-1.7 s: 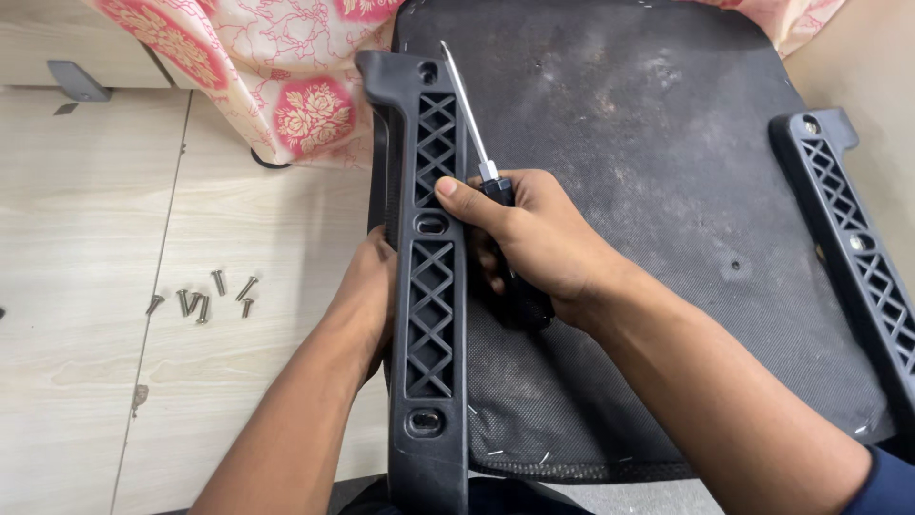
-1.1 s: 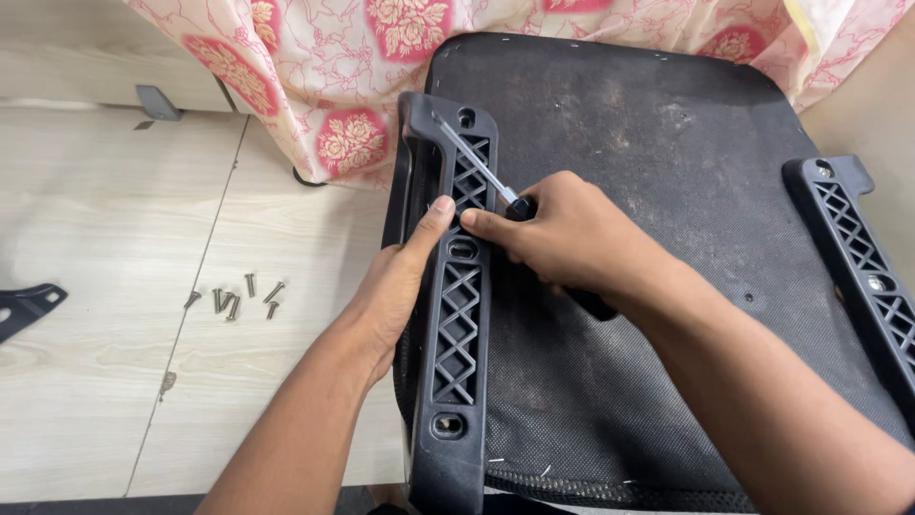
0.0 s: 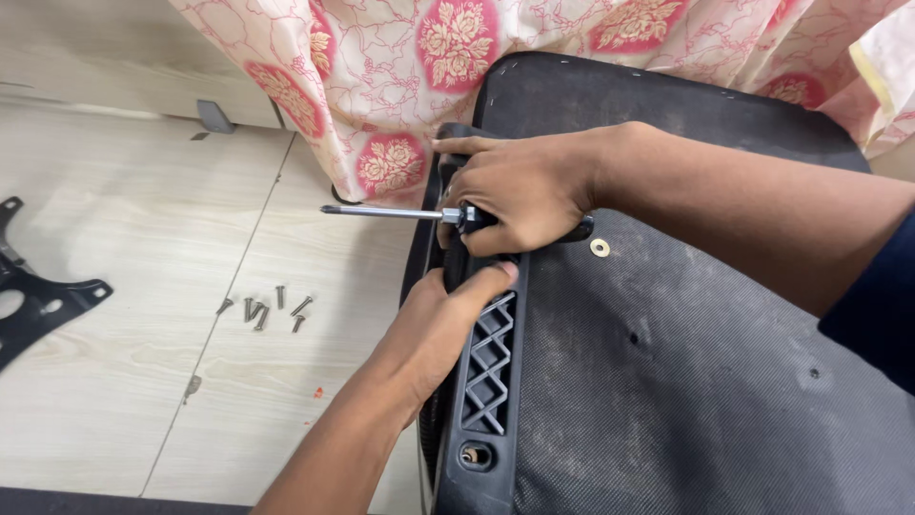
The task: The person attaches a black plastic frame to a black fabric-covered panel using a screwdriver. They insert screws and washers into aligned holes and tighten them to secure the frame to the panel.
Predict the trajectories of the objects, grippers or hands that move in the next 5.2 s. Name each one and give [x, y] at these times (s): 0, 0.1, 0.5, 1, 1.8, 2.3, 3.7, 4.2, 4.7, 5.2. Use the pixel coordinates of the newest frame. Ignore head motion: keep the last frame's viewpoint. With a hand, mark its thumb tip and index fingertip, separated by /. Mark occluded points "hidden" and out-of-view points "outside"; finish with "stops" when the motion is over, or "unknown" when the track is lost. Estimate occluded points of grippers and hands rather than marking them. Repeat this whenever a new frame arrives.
black-handled screwdriver: [466, 217] [467, 224] [449, 252] [439, 250] [451, 255] stops
long silver screw: [280, 296] [280, 296] [280, 296] [280, 296] [280, 296] [280, 296] [280, 296] [281, 293] [282, 291] [302, 291]
left hand: [506, 272]/[509, 301] [526, 280]/[510, 311] [503, 282]/[507, 297] [432, 308]/[457, 297] [407, 280]/[450, 286] [298, 330]/[269, 314] [271, 332]/[263, 340] [290, 303]/[281, 307] [270, 307]/[273, 292] [300, 308]/[305, 296]
right hand: [481, 242]/[458, 246] [468, 246]/[450, 253] [441, 277]/[479, 256] [432, 283]/[469, 270] [438, 286]/[472, 261] [443, 280]/[484, 263] [445, 275]/[484, 265] [442, 275]/[484, 263] [446, 273]/[483, 257] [449, 276]/[480, 266]

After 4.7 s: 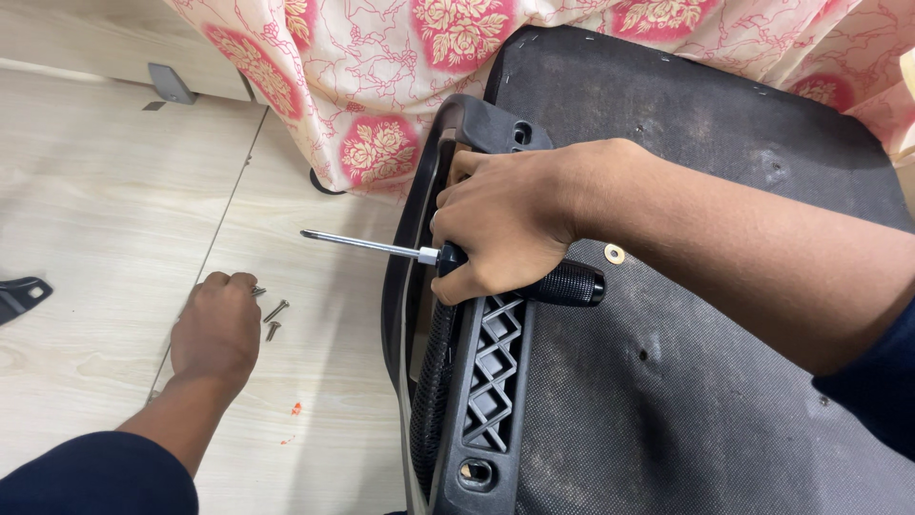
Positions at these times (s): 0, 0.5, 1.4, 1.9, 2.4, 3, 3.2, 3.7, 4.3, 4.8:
black plastic lattice armrest frame: [500, 305] [499, 306] [499, 308] [495, 311] [491, 306] [486, 310] [489, 314] [453, 304] [445, 314] [475, 317]
black-handled screwdriver: [450, 257] [450, 258] [448, 263] [443, 263] [439, 256] [433, 260] [433, 260] [436, 261] [438, 269] [433, 269]
long silver screw: hidden hidden hidden hidden hidden [411, 309] [499, 362] hidden hidden [543, 331]
long silver screw: [259, 292] [282, 294] hidden hidden [345, 287] [416, 311] [493, 371] [527, 354] [568, 334] [568, 334]
long silver screw: [276, 310] hidden hidden hidden [343, 288] [412, 309] [500, 363] [532, 351] [568, 337] [568, 337]
left hand: [246, 302]/[250, 285] [280, 306]/[286, 292] [285, 316]/[280, 325] [289, 311]/[281, 316] [354, 299]/[340, 291] [420, 327]/[392, 320] [508, 375]/[492, 356] [558, 354]/[551, 345] [559, 346]/[556, 330] [391, 325]/[399, 303]
right hand: [448, 286]/[488, 266] [451, 289]/[484, 275] [450, 287]/[491, 278] [439, 291]/[485, 275] [438, 289]/[465, 268] [431, 296]/[474, 276] [432, 297]/[477, 279] [438, 299]/[485, 282] [440, 301]/[488, 295] [435, 304]/[472, 272]

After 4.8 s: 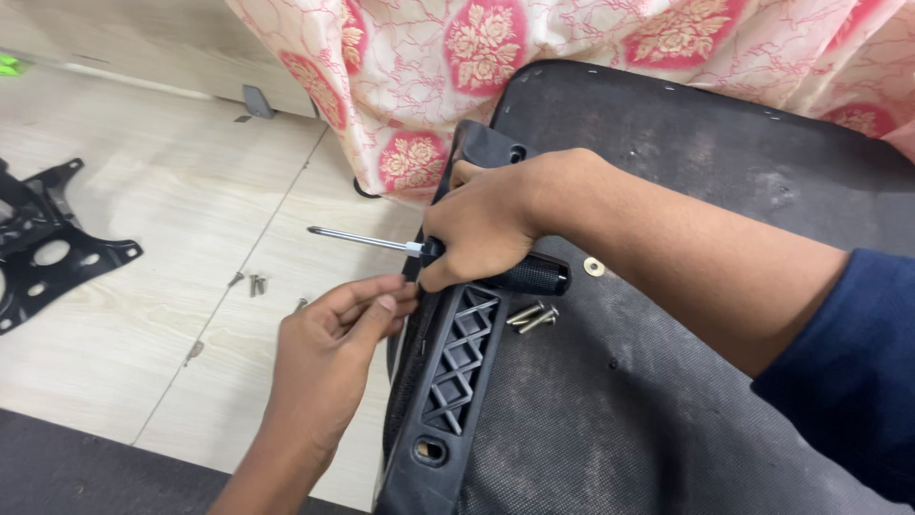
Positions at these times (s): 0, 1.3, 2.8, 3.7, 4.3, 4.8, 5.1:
black plastic lattice armrest frame: [472, 300] [476, 287] stops
black-handled screwdriver: [433, 252] [458, 235] [622, 207] [628, 219] stops
long silver screw: [530, 319] [530, 319] [530, 319] [542, 310] [559, 146] [520, 145] [511, 149]
left hand: [395, 300]/[407, 284] [428, 201]/[500, 267] [492, 232]/[509, 294] [491, 233]/[510, 290] [494, 234]/[510, 286] [495, 233]/[504, 282] [497, 234]/[502, 281]
right hand: [432, 282]/[476, 262] [448, 268]/[466, 257] [604, 224]/[612, 176] [564, 321]/[547, 303] [573, 157]/[579, 146] [531, 143]/[527, 125] [524, 144]/[510, 126]

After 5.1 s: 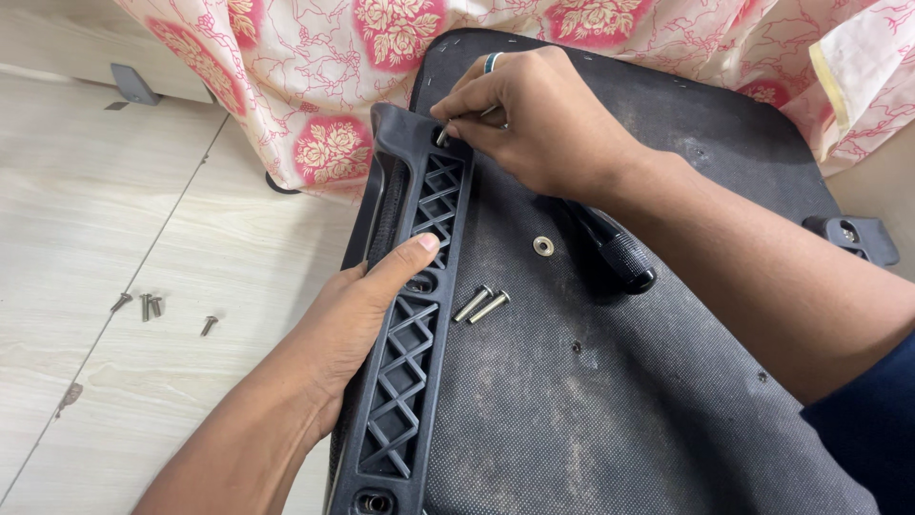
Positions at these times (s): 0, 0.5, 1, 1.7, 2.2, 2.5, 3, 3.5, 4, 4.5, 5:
right hand: [455, 130]/[438, 110] [450, 136]/[433, 123] [440, 137]/[439, 124] [440, 137]/[446, 130] [443, 138]/[444, 129] [434, 139]/[450, 131] [435, 137]/[454, 130] [429, 139]/[453, 134] [432, 140]/[454, 135] [433, 135]/[449, 132] [442, 140]/[440, 132]

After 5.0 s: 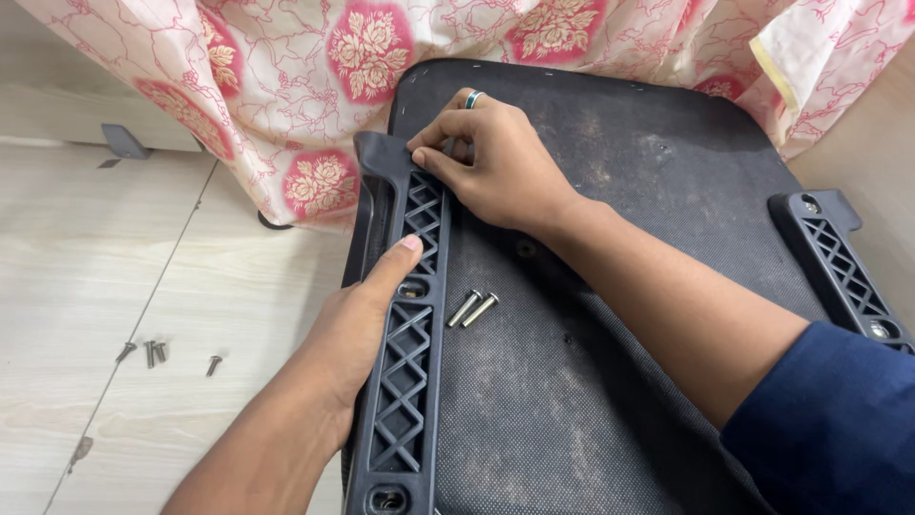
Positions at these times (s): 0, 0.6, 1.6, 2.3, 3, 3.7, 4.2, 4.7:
left hand: [415, 237]/[447, 295] [415, 232]/[446, 290] [416, 231]/[445, 292] [439, 241]/[440, 298] stops
right hand: [421, 158]/[418, 150] [418, 151]/[427, 147] [421, 156]/[426, 148] [406, 149]/[437, 154] [418, 153]/[422, 142] [414, 154]/[429, 149] [424, 155]/[422, 144] [415, 155]/[422, 143]

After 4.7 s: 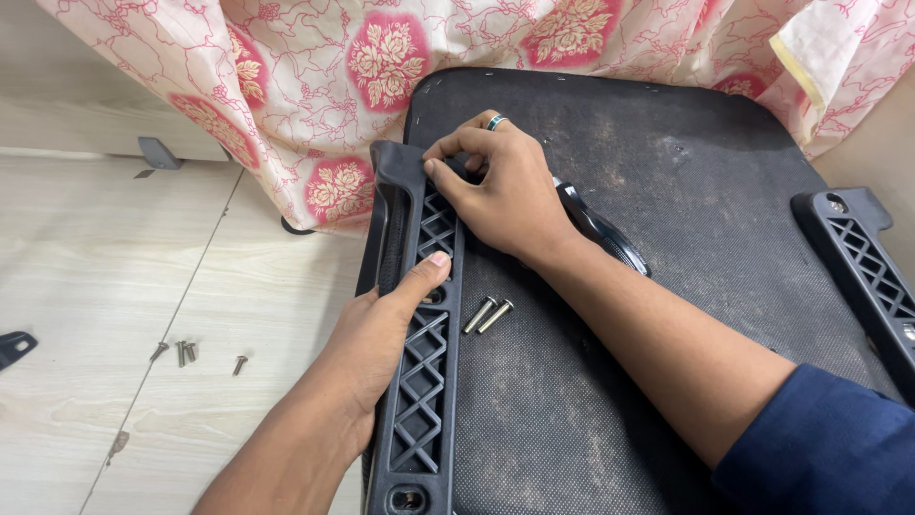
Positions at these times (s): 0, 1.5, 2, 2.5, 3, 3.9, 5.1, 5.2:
left hand: [447, 252]/[456, 298] [444, 251]/[455, 303] [444, 252]/[456, 301] [445, 255]/[456, 305] [446, 259]/[452, 309] [431, 192]/[447, 237] [444, 211]/[460, 240] [446, 210]/[459, 241]
right hand: [427, 165]/[433, 152] [426, 164]/[444, 166] [429, 164]/[445, 164] [431, 167]/[450, 173] [431, 166]/[441, 163] stops

